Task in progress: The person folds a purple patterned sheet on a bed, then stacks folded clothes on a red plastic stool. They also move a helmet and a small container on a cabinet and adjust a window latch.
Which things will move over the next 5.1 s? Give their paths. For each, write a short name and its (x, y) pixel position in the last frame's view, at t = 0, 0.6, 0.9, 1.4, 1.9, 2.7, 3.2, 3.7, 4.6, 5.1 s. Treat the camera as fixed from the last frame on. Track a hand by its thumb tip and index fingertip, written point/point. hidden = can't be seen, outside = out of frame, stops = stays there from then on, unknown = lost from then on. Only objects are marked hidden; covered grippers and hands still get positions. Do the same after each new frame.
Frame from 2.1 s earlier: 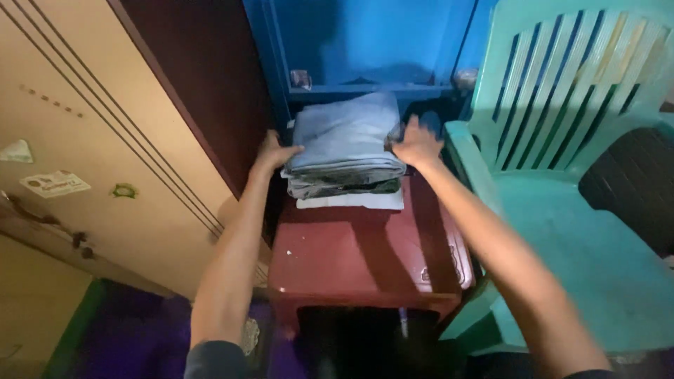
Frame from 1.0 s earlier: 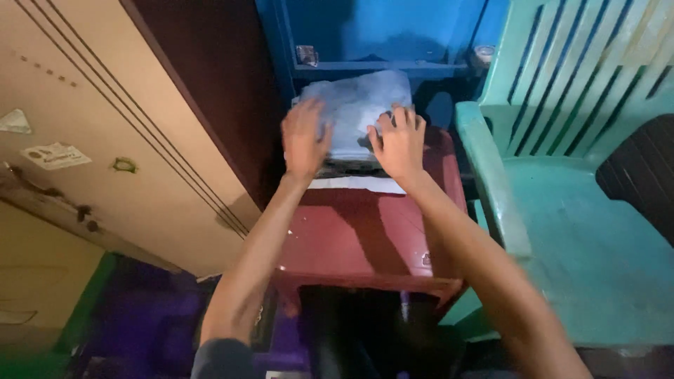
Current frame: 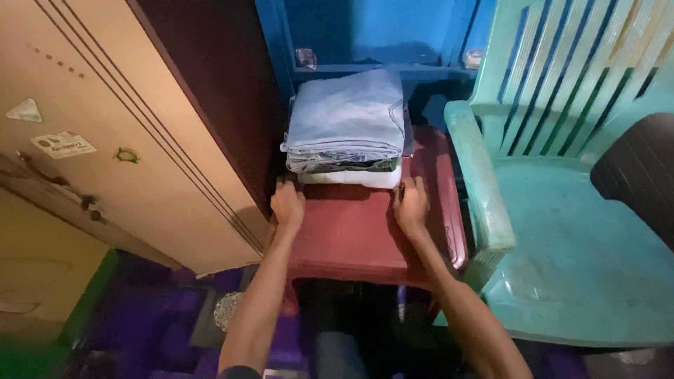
left hand: (296, 193)/(292, 192) (294, 190)/(288, 190) (298, 184)/(289, 184) (300, 172)/(293, 182) (302, 183)/(292, 185) (301, 181)/(289, 179) (299, 182)/(290, 180) (291, 227)/(291, 221) (286, 230)/(289, 235) (330, 222)/(330, 221)
right hand: (396, 189)/(401, 187) (397, 188)/(401, 186) (394, 191)/(399, 183) (386, 194)/(393, 174) (388, 194)/(395, 184) (381, 195)/(389, 179) (380, 195)/(387, 179) (360, 236)/(368, 225) (350, 251)/(359, 245) (357, 244)/(364, 244)

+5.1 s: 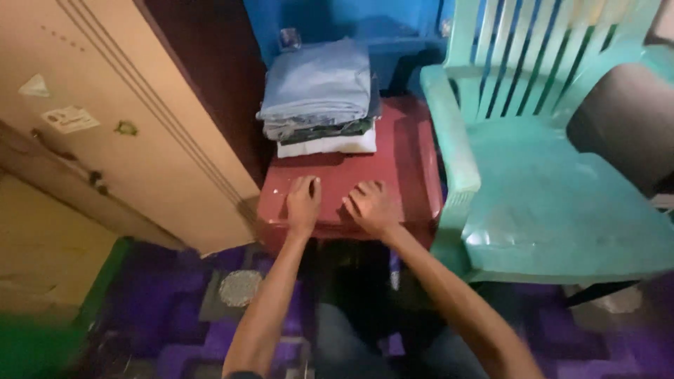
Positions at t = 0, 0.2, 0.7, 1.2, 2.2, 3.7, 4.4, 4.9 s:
left hand: (317, 179)/(317, 179) (316, 179)/(317, 183) (316, 178)/(315, 181) (315, 182)/(316, 183) (332, 181)/(331, 181) unknown

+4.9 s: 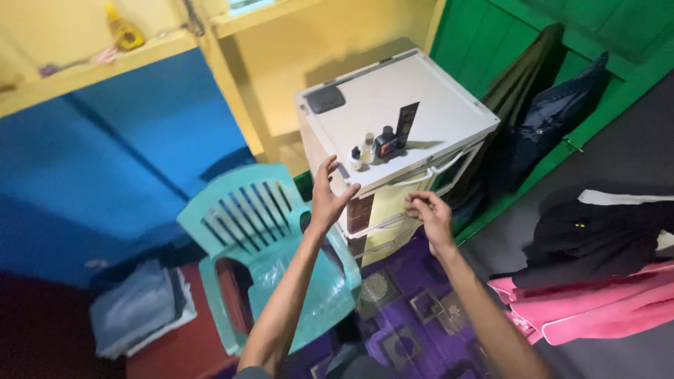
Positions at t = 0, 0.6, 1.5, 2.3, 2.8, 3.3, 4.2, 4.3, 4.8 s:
small black rounded device: (324, 99) (324, 99) (324, 99) (324, 99) (324, 99) (332, 95) (361, 84) (362, 84) (397, 69)
left hand: (360, 187)/(334, 156) (370, 150)/(351, 117) (389, 143)/(395, 105) (332, 96)/(326, 93) (334, 90)/(321, 83) (332, 84)/(317, 82) (362, 73)/(351, 69) (363, 74)/(351, 69) (396, 58)/(389, 58)
right hand: (414, 200)/(409, 194) (408, 132)/(409, 116) (413, 132)/(409, 119) (418, 90)/(411, 87) (364, 79)/(359, 75) (351, 80)/(345, 73) (379, 67)/(375, 64) (379, 68)/(375, 65) (413, 49)/(411, 46)

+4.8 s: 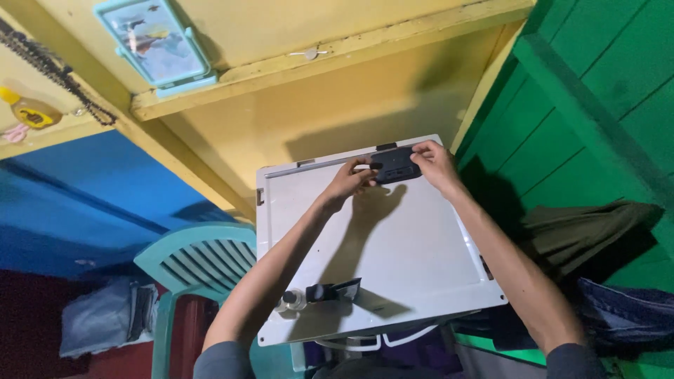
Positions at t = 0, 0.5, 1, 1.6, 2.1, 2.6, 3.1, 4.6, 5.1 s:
small black rounded device: (395, 165) (410, 160) (412, 157) (412, 157) (412, 157) (412, 157) (412, 157) (412, 157) hidden
left hand: (374, 174)/(373, 164) (392, 166)/(390, 156) (271, 171)/(268, 161) (260, 182)/(257, 173) (265, 179)/(263, 173) (265, 181)/(263, 172) (243, 187)/(240, 175) outside outside
right hand: (413, 155)/(414, 148) (427, 153)/(429, 146) (437, 134)/(431, 128) (443, 138)/(440, 134) (433, 141)/(430, 137) (435, 140)/(434, 137) (423, 133)/(420, 130) outside outside

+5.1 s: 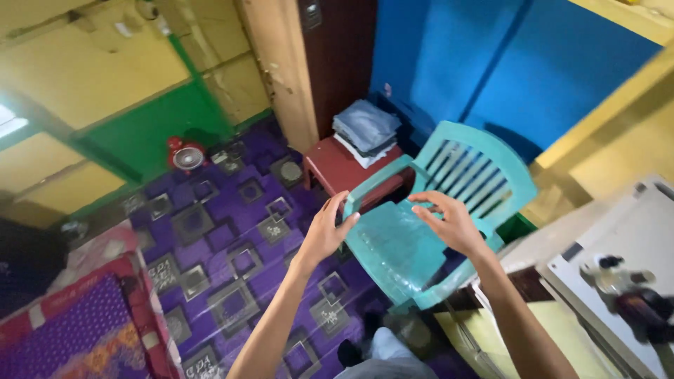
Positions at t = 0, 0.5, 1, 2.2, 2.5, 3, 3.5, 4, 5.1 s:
left hand: (359, 217)/(349, 194) (307, 178)/(297, 165) (263, 151)/(257, 149) (190, 74)/(192, 68) (196, 36)/(197, 31) outside outside outside outside
right hand: (413, 210)/(408, 198) (350, 168)/(345, 162) (304, 141)/(300, 139) (232, 68)/(234, 70) (234, 28)/(233, 27) outside outside outside outside

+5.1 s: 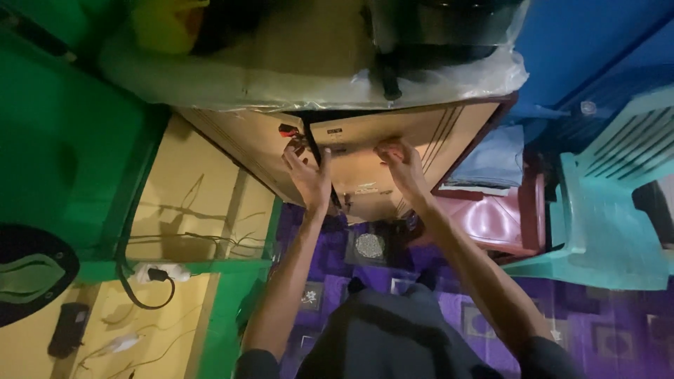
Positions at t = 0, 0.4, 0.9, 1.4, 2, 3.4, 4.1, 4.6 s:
black INK motorcycle helmet: (442, 26) (442, 26) (442, 26) outside outside outside stops
left hand: (327, 148)/(289, 145) (315, 150)/(300, 143) (361, 41)/(356, 20) (385, 3)/outside outside (249, 3)/outside outside outside
right hand: (379, 150)/(378, 146) (392, 156)/(389, 153) (563, 29)/(547, 29) outside outside outside outside outside

